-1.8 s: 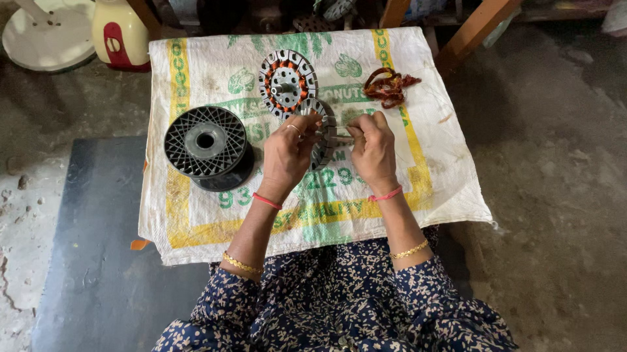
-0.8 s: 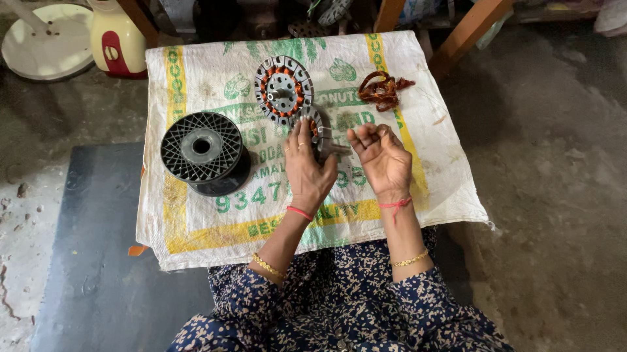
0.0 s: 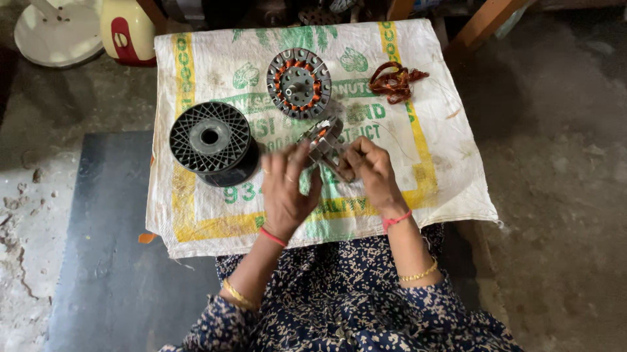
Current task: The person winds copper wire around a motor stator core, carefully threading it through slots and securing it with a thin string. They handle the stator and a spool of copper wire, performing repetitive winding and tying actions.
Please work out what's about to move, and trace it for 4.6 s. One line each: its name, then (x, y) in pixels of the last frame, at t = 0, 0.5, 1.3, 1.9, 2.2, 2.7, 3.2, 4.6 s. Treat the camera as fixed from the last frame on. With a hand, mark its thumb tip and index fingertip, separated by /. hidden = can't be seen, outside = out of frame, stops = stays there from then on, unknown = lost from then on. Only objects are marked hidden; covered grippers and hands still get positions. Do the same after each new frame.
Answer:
thin copper wire strand: hidden hidden (342, 144) (321, 129) (317, 126) (322, 132) (319, 137) (311, 152)
left hand: (314, 166)/(303, 136) (343, 182)/(347, 166) (338, 125)/(344, 128) (324, 109)/(332, 115) (309, 110)/(316, 113) (282, 107)/(292, 108) (324, 130)/(326, 125) (299, 120)/(311, 110)
right hand: (349, 153)/(348, 163) (396, 162)/(371, 157) (339, 161)/(337, 157) (340, 153)/(339, 157) (340, 149)/(335, 155) (350, 145)/(349, 150) (317, 139)/(331, 123) (326, 175)/(328, 177)

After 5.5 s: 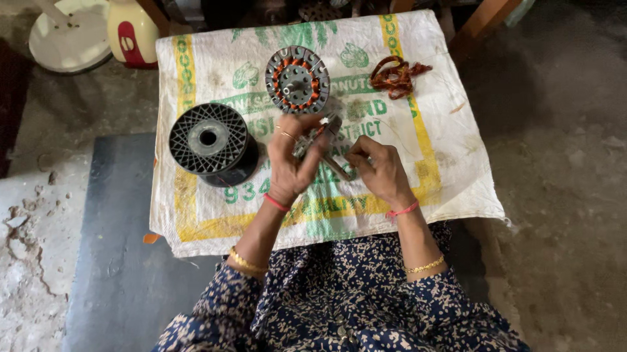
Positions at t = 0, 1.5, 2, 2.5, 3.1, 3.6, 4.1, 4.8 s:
thin copper wire strand: (335, 149) (272, 161) (323, 135) (328, 133) (318, 123) (306, 140) (301, 167) (288, 167)
left hand: (318, 142)/(318, 121) (279, 107)/(277, 120) (310, 120)/(304, 125) (311, 133)/(315, 127) (303, 112)/(299, 113) (295, 133)/(287, 136) (301, 176)/(296, 173) (292, 147)/(294, 151)
right hand: (352, 156)/(354, 160) (327, 161)/(331, 163) (330, 148)/(331, 151) (334, 138)/(335, 143) (336, 139)/(334, 146) (337, 146)/(335, 147) (306, 164)/(299, 146) (299, 170)/(301, 170)

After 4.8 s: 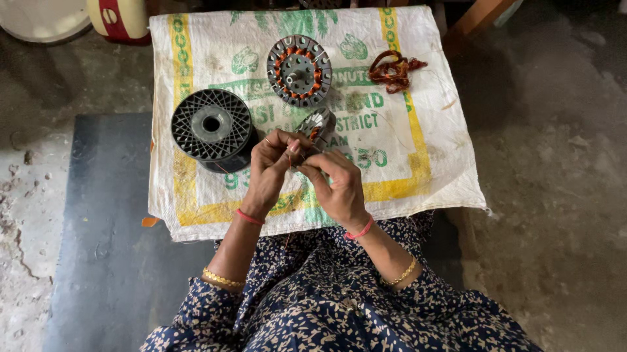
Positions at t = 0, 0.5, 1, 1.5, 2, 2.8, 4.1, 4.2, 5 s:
partly wound gray stator with shaft: (313, 133) (313, 133) (313, 133) (313, 133) (313, 133) (320, 136) (309, 142) stops
thin copper wire strand: (292, 162) (316, 144) (313, 144) (319, 142) (317, 137) (283, 147) (291, 139) (292, 140) (296, 136)
left hand: (296, 142)/(298, 147) (307, 132)/(305, 141) (300, 128)/(300, 137) (307, 125)/(305, 134) (308, 115)/(304, 120) (298, 98)/(296, 105) (294, 90)/(292, 101) stops
right hand: (303, 166)/(305, 166) (330, 154)/(326, 157) (327, 162)/(324, 165) (340, 159)/(342, 164) (338, 155)/(343, 160) (337, 139)/(338, 143) (323, 153)/(314, 133) (324, 154)/(313, 136) (325, 169)/(313, 146)

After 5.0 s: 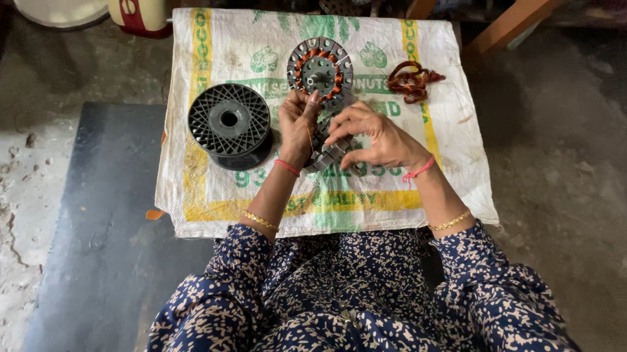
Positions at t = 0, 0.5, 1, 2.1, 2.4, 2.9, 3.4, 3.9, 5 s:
partly wound gray stator with shaft: (328, 146) (327, 146) (328, 145) (330, 148) (330, 148) (330, 148) (330, 148) (325, 138) (329, 109)
thin copper wire strand: (310, 137) (308, 137) (306, 137) (313, 148) (317, 154) (335, 164) (337, 163) (334, 152) (336, 151)
left hand: (314, 93)/(310, 104) (313, 93)/(309, 106) (309, 94)/(307, 105) (325, 125)/(312, 129) (330, 130)/(319, 132) (320, 155)/(318, 142) (317, 158)/(327, 144) (327, 172)/(311, 126) (333, 152)/(328, 121)
right hand: (341, 171)/(331, 147) (339, 161)/(329, 144) (337, 161)/(329, 129) (326, 158)/(316, 146) (320, 159)/(321, 155) (368, 158)/(365, 166) (351, 173)/(355, 174) (347, 156)/(350, 157) (343, 154)/(337, 145)

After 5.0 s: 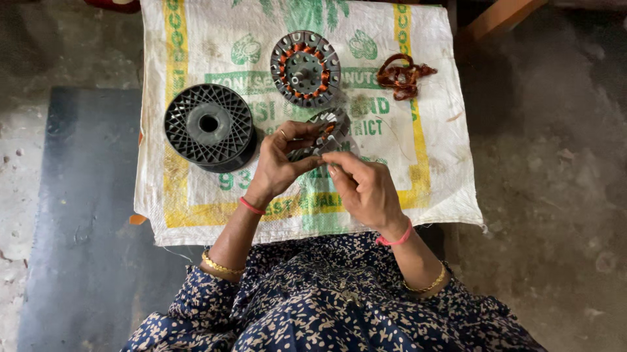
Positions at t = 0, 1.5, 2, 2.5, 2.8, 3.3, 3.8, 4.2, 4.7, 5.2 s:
partly wound gray stator with shaft: (319, 138) (325, 133) (324, 129) (321, 127) (317, 129) (313, 137) (317, 111) (316, 116) (318, 121) (318, 121)
black plastic wire spool: (211, 128) (211, 128) (211, 128) (217, 114) (241, 114) (242, 118) (240, 117) (239, 120) stops
thin copper wire strand: (326, 163) hidden hidden hidden hidden hidden hidden hidden hidden (313, 177)
left hand: (323, 161)/(317, 127) (330, 160)/(317, 128) (312, 163)/(301, 135) (198, 120)/(199, 115) (223, 122)/(223, 115) (225, 130)/(223, 125) (225, 130)/(221, 127) (223, 133)/(222, 126) (257, 150)/(241, 138) (310, 173)/(318, 158)
right hand: (334, 167)/(327, 157) (347, 152)/(339, 148) (341, 150)/(335, 151) (328, 157)/(333, 155) (323, 166)/(329, 161) (322, 172)/(325, 165) (303, 148)/(304, 144) (309, 153)/(313, 149) (325, 165)/(340, 146) (328, 223)/(321, 193)

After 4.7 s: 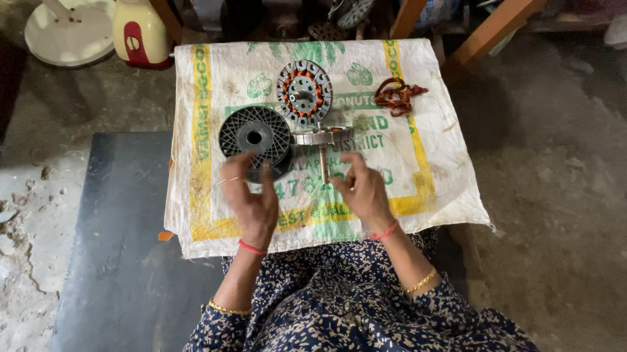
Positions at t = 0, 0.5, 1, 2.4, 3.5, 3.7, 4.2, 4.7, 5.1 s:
thin copper wire strand: hidden (321, 186) (325, 181) (326, 124) (326, 123) (330, 121) (330, 123) (329, 123) (335, 123)
left hand: (269, 162)/(256, 152) (317, 183)/(323, 169) (321, 187)/(320, 186) (324, 117)/(320, 121) (326, 116)/(324, 119) stops
right hand: (332, 178)/(344, 160) (337, 225)/(328, 197) (329, 178)/(317, 169) (333, 147)/(338, 126) (335, 143)/(334, 125) (336, 143)/(336, 127) (328, 140)/(336, 128) (333, 139)/(335, 125) (341, 142)/(356, 132)

